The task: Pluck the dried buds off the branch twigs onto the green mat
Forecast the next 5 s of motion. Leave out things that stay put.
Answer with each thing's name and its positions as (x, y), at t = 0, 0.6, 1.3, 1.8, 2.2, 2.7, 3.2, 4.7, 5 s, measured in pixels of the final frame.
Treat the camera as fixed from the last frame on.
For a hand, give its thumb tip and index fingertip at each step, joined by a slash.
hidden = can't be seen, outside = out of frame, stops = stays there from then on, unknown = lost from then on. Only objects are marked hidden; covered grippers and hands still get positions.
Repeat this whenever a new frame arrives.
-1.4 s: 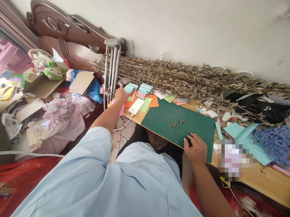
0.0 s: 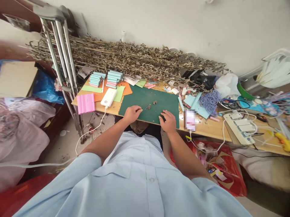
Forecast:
small pink paper tube: (151, 87) (151, 87) (151, 87) (150, 90) (148, 92) (147, 118) (149, 124) (142, 105) (142, 106)
left hand: (142, 110)/(142, 111) (142, 111)/(142, 112) (142, 109)/(143, 111) (142, 109)/(143, 111) (141, 108)/(141, 109) (147, 120)/(147, 115) (149, 125)/(147, 122) (144, 106)/(144, 105) (144, 108)/(144, 107)
right hand: (161, 117)/(160, 114) (161, 116)/(160, 114) (158, 100)/(155, 98) unknown

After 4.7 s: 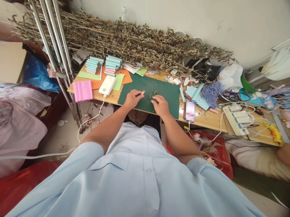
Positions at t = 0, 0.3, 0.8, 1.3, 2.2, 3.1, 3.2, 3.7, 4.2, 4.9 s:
right hand: (152, 100)/(151, 98) (149, 98)/(148, 94) (149, 99)/(145, 94) (149, 100)/(146, 97) (145, 98)/(146, 100) (152, 101)/(146, 98) (152, 100)/(146, 99) (150, 101)/(149, 98) (152, 100)/(148, 100) (149, 101)/(149, 99)

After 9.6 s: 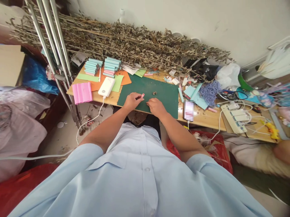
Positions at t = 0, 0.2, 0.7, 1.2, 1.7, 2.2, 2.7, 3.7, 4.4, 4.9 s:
right hand: (148, 104)/(145, 105) (148, 102)/(146, 103) (149, 103)/(147, 103) (153, 104)/(148, 103) (152, 105)/(147, 102) (153, 104)/(148, 103) (153, 104)/(149, 100) (153, 103)/(150, 104) (151, 104)/(150, 100) (150, 103)/(148, 103)

